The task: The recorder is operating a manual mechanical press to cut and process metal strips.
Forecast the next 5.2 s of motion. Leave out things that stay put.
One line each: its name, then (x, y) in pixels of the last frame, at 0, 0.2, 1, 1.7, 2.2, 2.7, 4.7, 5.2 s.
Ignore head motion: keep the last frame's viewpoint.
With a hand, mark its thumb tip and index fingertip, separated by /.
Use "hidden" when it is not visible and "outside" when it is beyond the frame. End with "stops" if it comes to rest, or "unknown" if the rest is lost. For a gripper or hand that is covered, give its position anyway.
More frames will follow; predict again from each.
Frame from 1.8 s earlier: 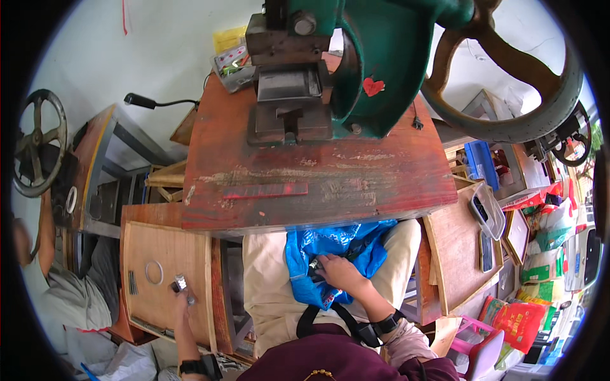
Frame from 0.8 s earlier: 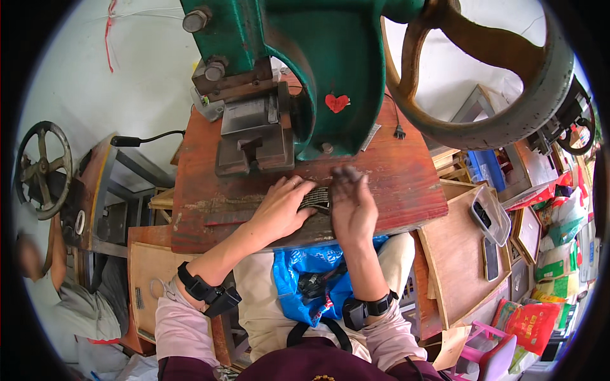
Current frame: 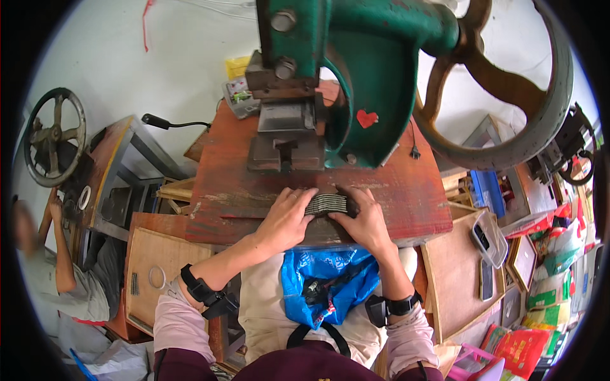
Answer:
bundle of metal strips: (326, 203) (292, 153) (288, 109) (290, 102) (290, 102) (290, 102) (314, 111) (278, 167)
flat red bar: (244, 213) (244, 213) (255, 189) (290, 114) (289, 119) (279, 118) (279, 213) (279, 213)
large press handwheel: (491, 76) (491, 76) (491, 76) (491, 76) (491, 66) (491, 60) hidden hidden
left hand: (309, 215)/(315, 187) (285, 167)/(265, 123) (233, 201)/(234, 182) (279, 119)/(263, 107) (283, 121)/(265, 105) (277, 117)/(237, 118) (310, 131)/(301, 99) (274, 180)/(280, 165)
right hand: (334, 215)/(341, 181) (315, 168)/(336, 121) (312, 106)/(325, 85) (390, 156)/(396, 126) unknown

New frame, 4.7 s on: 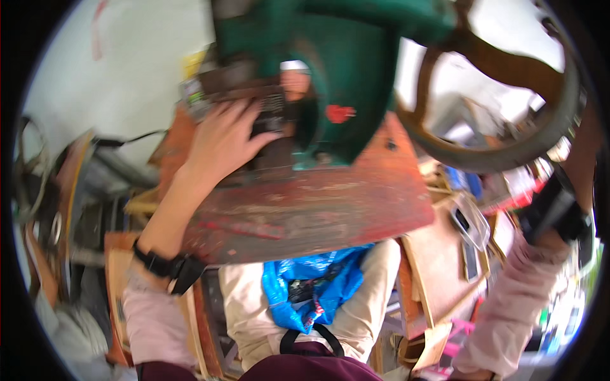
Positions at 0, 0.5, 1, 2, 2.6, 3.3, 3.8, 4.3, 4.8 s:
bundle of metal strips: (272, 110) (238, 182) hidden hidden hidden hidden hidden hidden hidden
large press handwheel: hidden hidden (522, 115) (510, 205) stops
left hand: (270, 134)/(257, 98) (235, 197)/(240, 178) (321, 301)/(311, 278) (331, 277)/(339, 266) (371, 294)/(384, 284) (417, 369)/(435, 367) outside outside outside

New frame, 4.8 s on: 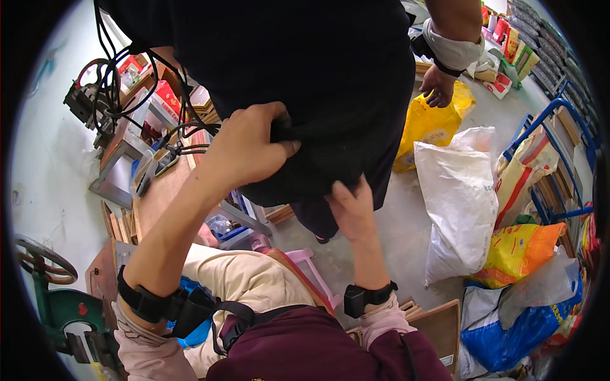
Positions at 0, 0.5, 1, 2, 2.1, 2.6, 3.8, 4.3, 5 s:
black mesh pouch: (310, 157) (297, 140) (280, 136) (317, 129) (323, 161) (327, 158) (304, 159) stops
left hand: (290, 145)/(280, 129) (295, 107)/(283, 85) (281, 92)/(279, 76) (303, 155)/(292, 106) (294, 185)/(283, 130) (298, 200)/(301, 164) (271, 196)/(251, 146) (277, 191)/(302, 174) (276, 203)/(295, 187)
right hand: (337, 181)/(347, 156) (315, 166)/(351, 133) (302, 156)/(334, 124) (328, 156)/(339, 130) (334, 166)/(334, 139) (354, 161)/(338, 137) (358, 174)/(351, 156) (377, 190)/(370, 165) (372, 181)/(369, 169)

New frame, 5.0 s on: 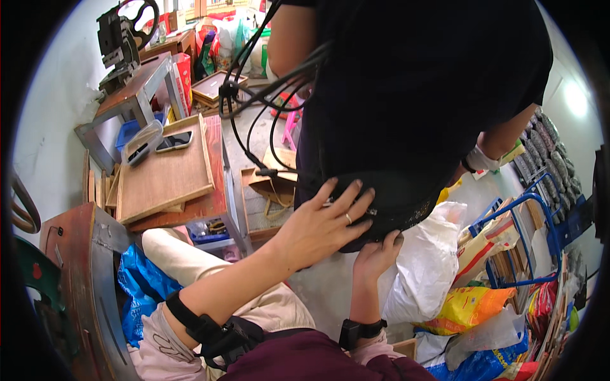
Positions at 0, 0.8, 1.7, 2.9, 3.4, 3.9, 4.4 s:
left hand: (347, 232)/(365, 223) (322, 261)/(341, 252) (162, 369)/(151, 365) outside outside outside outside
right hand: (399, 230)/(395, 220) (339, 238)/(329, 234) (140, 300)/(142, 299) (164, 343)/(162, 340) (166, 341)/(164, 339) (170, 342)/(166, 340) (175, 340)/(170, 340)

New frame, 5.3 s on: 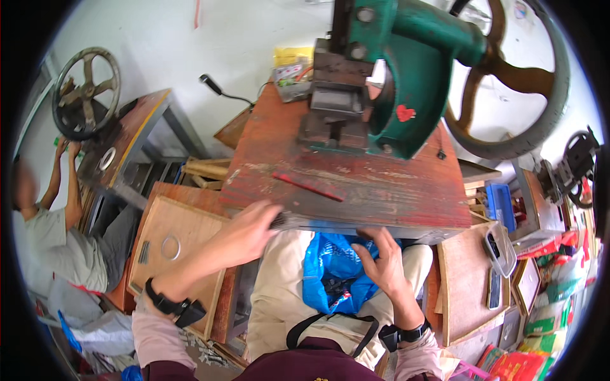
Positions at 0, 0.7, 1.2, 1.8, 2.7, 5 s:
flat red bar: (308, 188) (308, 188) (308, 188) (308, 188) (308, 188) (325, 99)
bundle of metal strips: (277, 220) (387, 195) (382, 197) (373, 195) (336, 91) hidden
left hand: (273, 237)/(276, 211) (370, 202)/(380, 186) (365, 208)/(379, 182) (361, 203)/(372, 177) (323, 92)/(298, 57) (330, 101)/(296, 95)
right hand: (355, 248)/(361, 229) (418, 184)/(406, 174) (383, 208)/(394, 178) (383, 206)/(388, 190) (353, 99)/(377, 75) (507, 136)/(521, 139)

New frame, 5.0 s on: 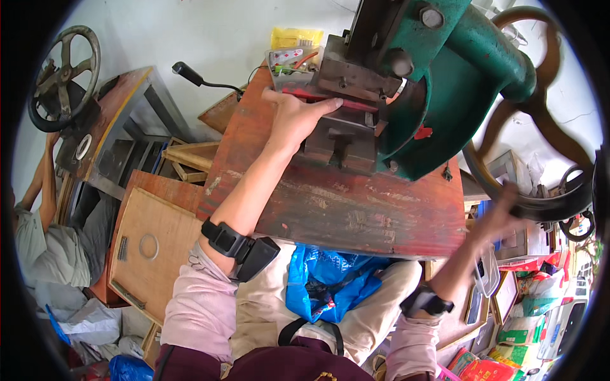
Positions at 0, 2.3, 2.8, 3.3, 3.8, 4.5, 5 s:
flat red bar: (329, 100) (297, 195) stops
bundle of metal strips: (133, 299) (133, 299) (133, 299) (144, 303) (145, 295) (165, 282) (165, 282)
left hand: (336, 104)/(295, 90) (345, 255)/(339, 257) (193, 278)/(190, 267) (143, 310)/(141, 304) (146, 300)/(143, 293) (133, 258)/(125, 254) (130, 255)/(128, 252)

